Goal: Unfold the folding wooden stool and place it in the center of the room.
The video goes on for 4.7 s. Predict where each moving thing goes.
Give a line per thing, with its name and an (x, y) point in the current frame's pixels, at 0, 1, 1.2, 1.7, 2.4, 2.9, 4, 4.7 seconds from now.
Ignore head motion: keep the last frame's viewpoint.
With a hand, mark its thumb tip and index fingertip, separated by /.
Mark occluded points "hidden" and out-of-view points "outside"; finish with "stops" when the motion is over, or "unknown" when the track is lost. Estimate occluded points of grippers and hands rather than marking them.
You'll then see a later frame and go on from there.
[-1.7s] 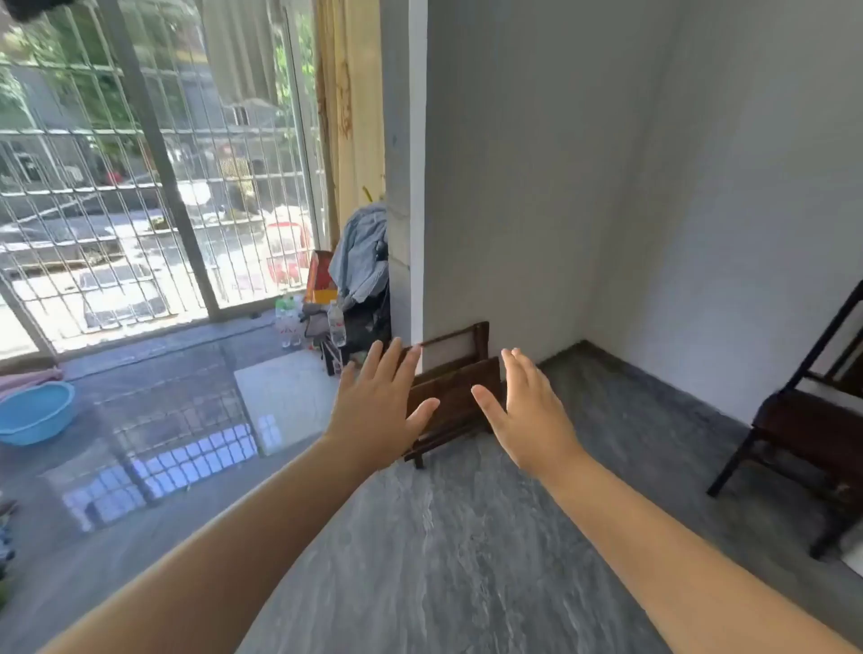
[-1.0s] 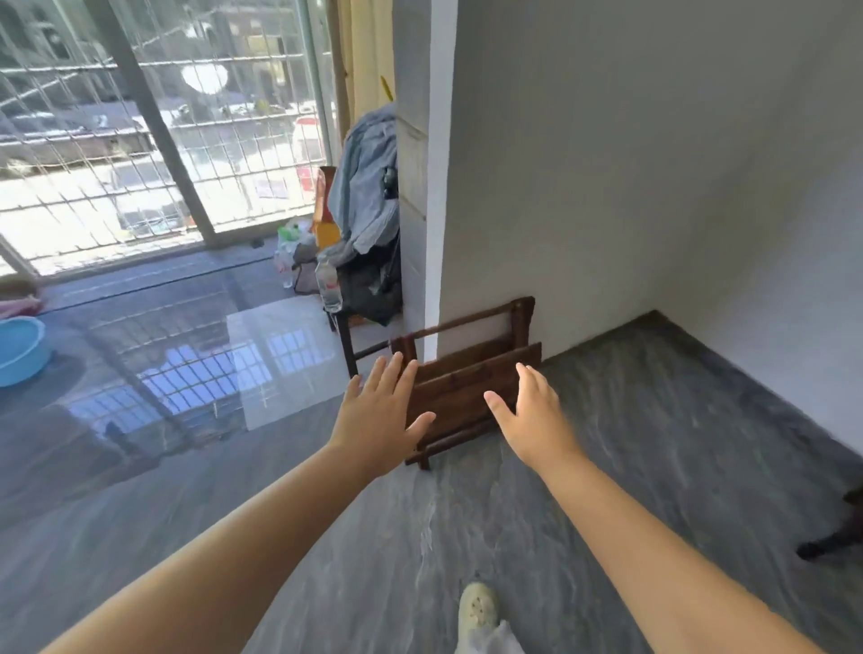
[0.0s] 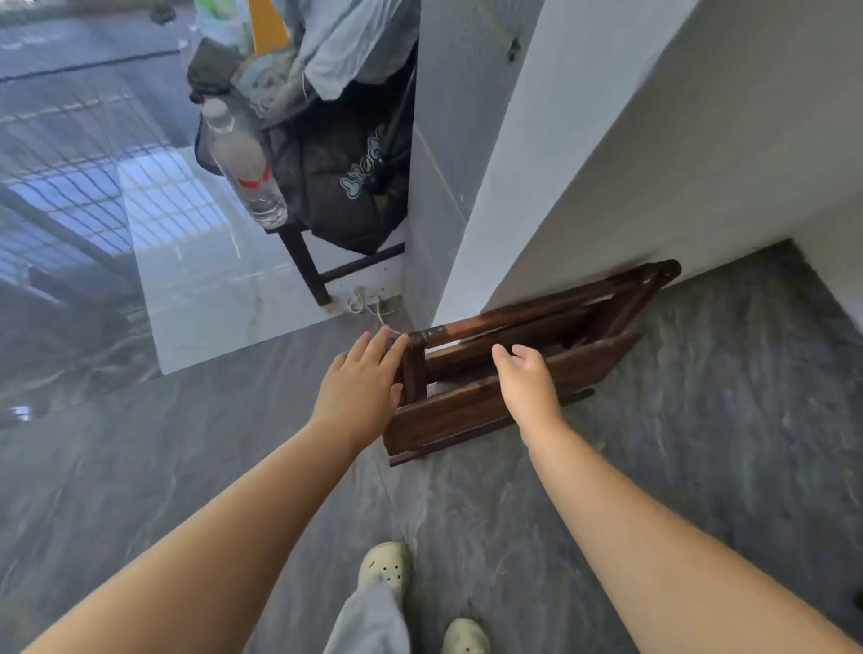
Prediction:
folding wooden stool: (519, 353) (543, 354) (552, 364) (575, 440) (461, 648) outside outside outside
left hand: (404, 376)/(403, 324) (395, 378)/(412, 342) (406, 407)/(423, 370) (443, 617)/(462, 575) outside outside outside outside
right hand: (499, 345)/(512, 344) (467, 342)/(487, 339) (479, 368)/(493, 364) (520, 556)/(527, 534) outside outside outside outside

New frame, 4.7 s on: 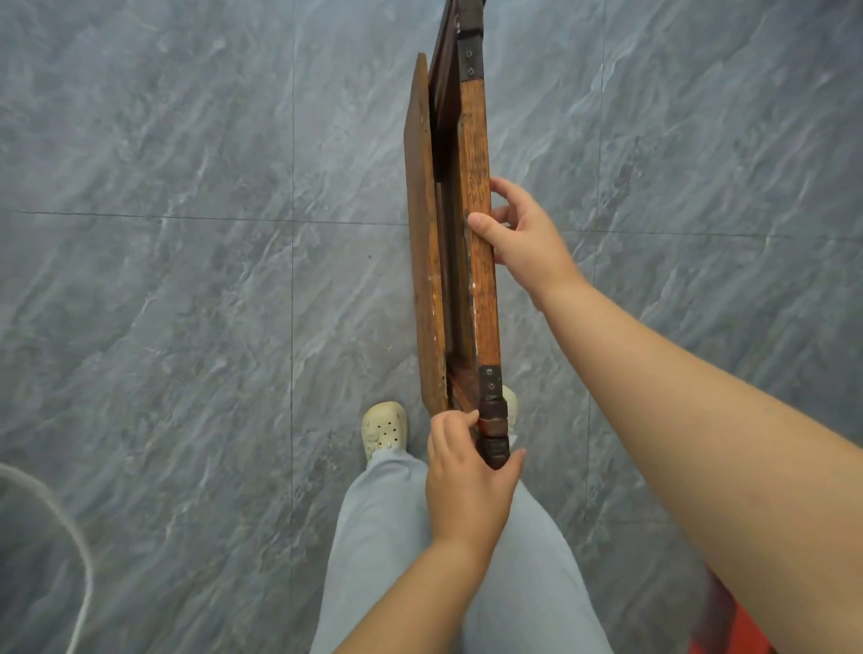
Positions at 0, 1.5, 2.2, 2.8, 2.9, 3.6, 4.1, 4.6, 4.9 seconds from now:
folding wooden stool: (453, 229) (481, 226) (268, 283) (271, 282) (271, 280) (239, 280) (221, 289) (258, 293) (240, 295)
left hand: (523, 451)/(484, 424) (464, 270)/(459, 250) (324, 245)/(281, 243) (329, 223)/(273, 227) (326, 223)/(272, 231) (297, 222)/(238, 229) (275, 231)/(216, 230) (312, 236)/(258, 242) (291, 237)/(243, 248)
right hand: (471, 218)/(482, 186) (534, 214)/(540, 171) (435, 221)/(442, 183) (439, 217)/(437, 184) (438, 215)/(434, 185) (408, 216)/(413, 188) (393, 221)/(397, 188) (418, 207)/(428, 166) (399, 211)/(416, 165)

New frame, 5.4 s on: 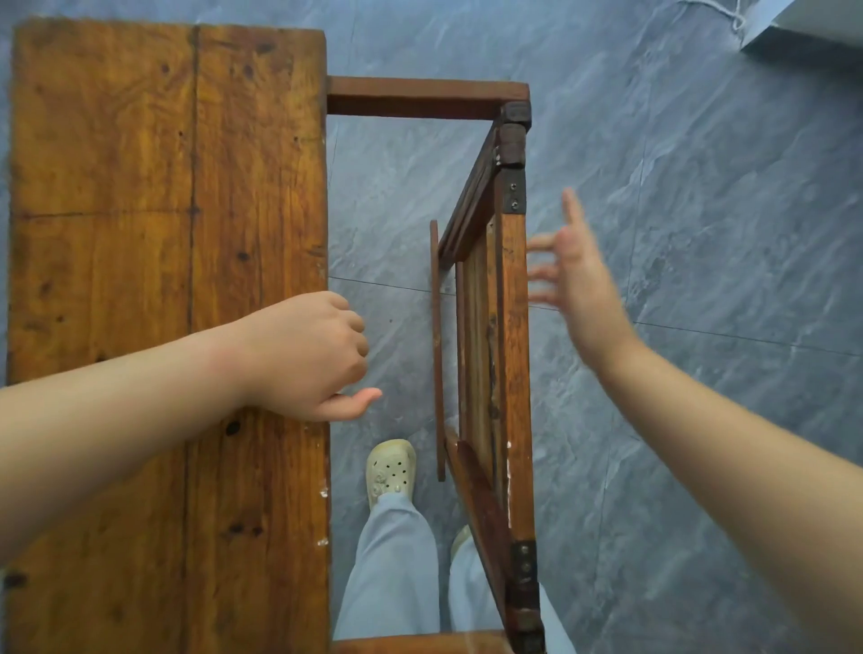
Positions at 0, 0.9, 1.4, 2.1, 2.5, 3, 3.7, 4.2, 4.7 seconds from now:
folding wooden stool: (313, 429) (276, 430) (327, 355) (254, 360) (240, 367) (219, 379) (288, 370) (264, 363) (297, 358)
left hand: (378, 386)/(316, 373) (337, 377)/(285, 377) (385, 387)/(338, 382) (306, 386)/(259, 386) (300, 391)/(252, 389) (285, 388)/(229, 386) (356, 382)/(302, 384) (325, 386)/(278, 383) (357, 375)/(314, 382)
right hand: (562, 217)/(566, 187) (472, 235)/(454, 229) (518, 259)/(508, 269) (443, 255)/(435, 272) (441, 253)/(432, 270) (421, 253)/(412, 275) (488, 250)/(472, 266) (453, 251)/(446, 271) (368, 253)/(361, 273)

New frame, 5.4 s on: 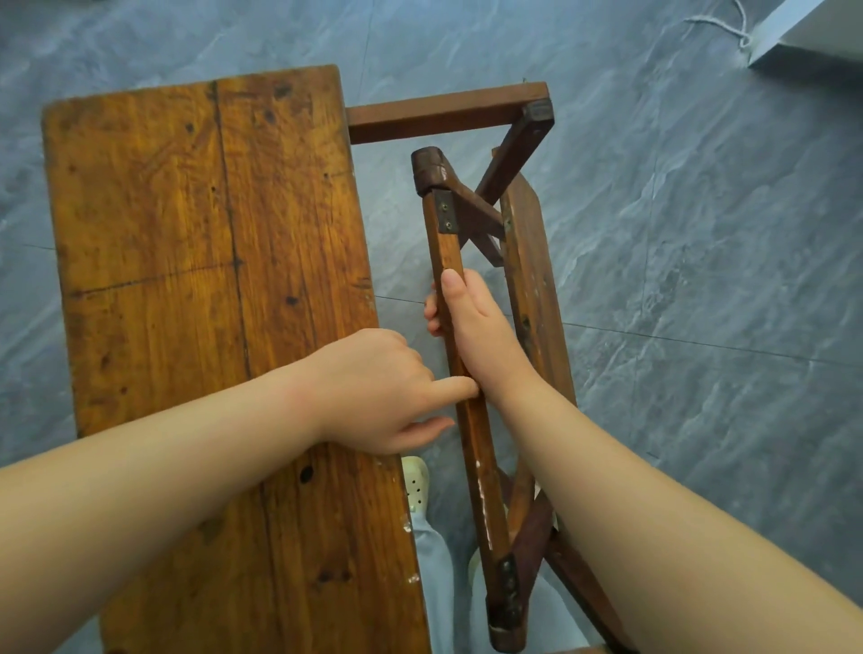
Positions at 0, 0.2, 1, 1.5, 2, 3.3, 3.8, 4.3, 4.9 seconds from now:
folding wooden stool: (367, 384) (381, 384) (452, 353) (469, 378) (508, 412) (527, 324) (526, 334) (526, 345) (554, 337)
left hand: (454, 414)/(467, 384) (464, 408)/(488, 383) (462, 396)/(491, 384) (501, 396)/(464, 397) (533, 401)/(487, 387) (602, 375)/(531, 348) (563, 406)/(539, 366) (539, 414)/(534, 358) (461, 436)/(464, 333)
right hand: (445, 269)/(428, 289) (452, 269)/(434, 286) (570, 428)/(532, 410) (612, 432)/(607, 421) (692, 452)/(724, 444) (614, 432)/(645, 421) (625, 458)/(617, 430) (616, 456)/(592, 411) (636, 476)/(606, 386)

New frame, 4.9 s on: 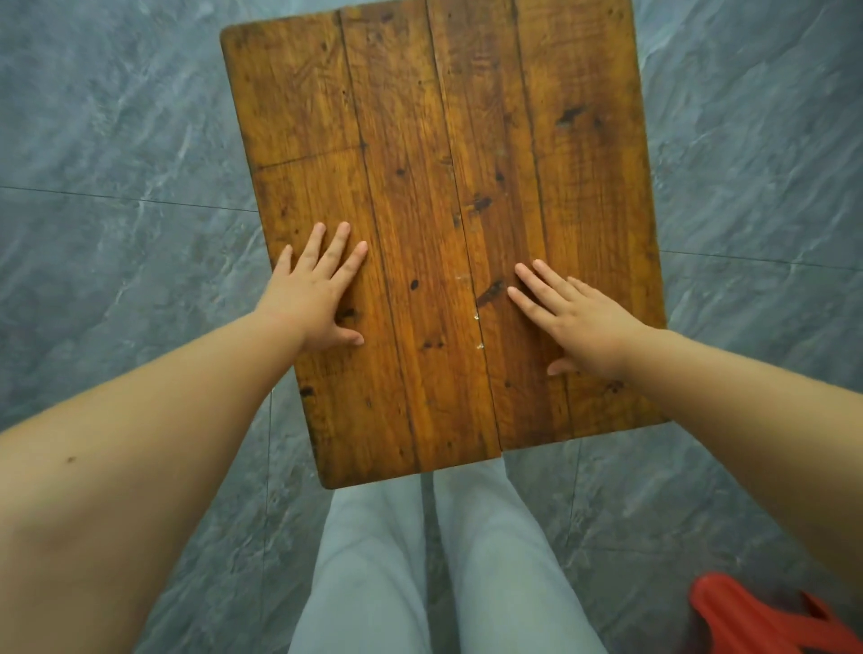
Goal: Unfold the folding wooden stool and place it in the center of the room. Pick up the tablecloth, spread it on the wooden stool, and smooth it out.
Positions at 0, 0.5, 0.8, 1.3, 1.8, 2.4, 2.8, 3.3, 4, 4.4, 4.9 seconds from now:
folding wooden stool: (461, 236) (462, 236) (465, 246) (469, 291) (466, 329) (478, 366) (478, 366) (478, 366) hidden hidden hidden
left hand: (369, 338)/(363, 235) (364, 341)/(277, 279) (363, 338)/(271, 302) (358, 360)/(273, 316) (343, 398)/(266, 347) (538, 577)/(476, 416) unknown
right hand: (542, 370)/(511, 283) (541, 344)/(591, 247) (559, 342)/(654, 269) (559, 389)/(655, 339) (535, 454)/(635, 422) (685, 611)/outside unknown

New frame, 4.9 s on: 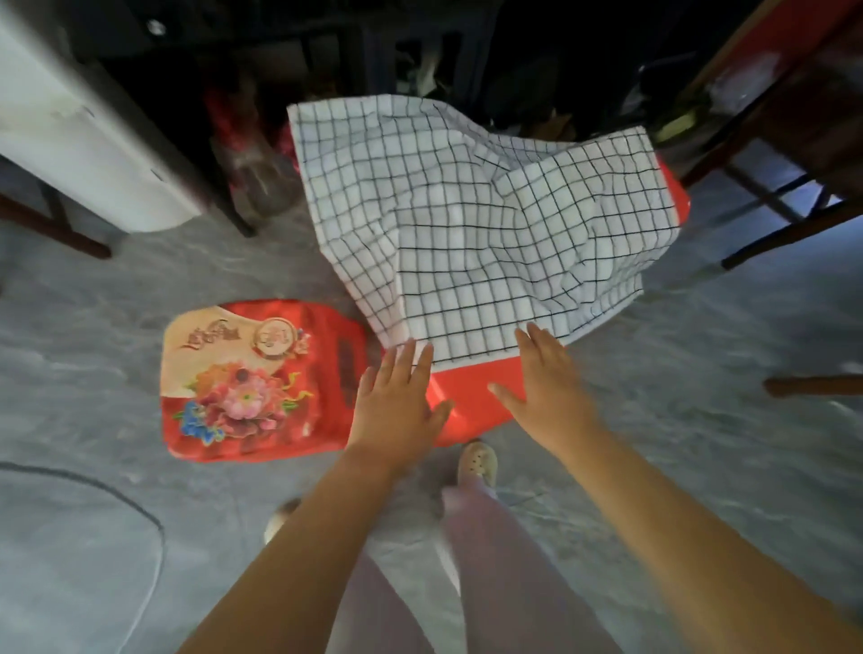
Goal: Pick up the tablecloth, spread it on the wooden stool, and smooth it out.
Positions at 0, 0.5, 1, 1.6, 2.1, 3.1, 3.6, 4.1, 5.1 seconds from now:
white checkered tablecloth: (479, 229) (479, 229) (479, 229) (491, 257) (502, 255) (509, 260) (511, 250) (502, 212) (437, 383)
left hand: (450, 394)/(427, 336) (549, 370)/(530, 324) (557, 350)/(544, 318) (553, 352)/(537, 326) (560, 353)/(539, 324) (563, 340)/(557, 314) (505, 340)/(515, 308) (510, 297)/(505, 279) outside
right hand: (490, 377)/(522, 324) (580, 358)/(600, 316) (580, 340)/(569, 314) (584, 328)/(579, 328) (602, 330)/(628, 313) (620, 311)/(615, 311) (628, 295)/(620, 291) (682, 254)/(671, 246) (804, 510)/(787, 509)

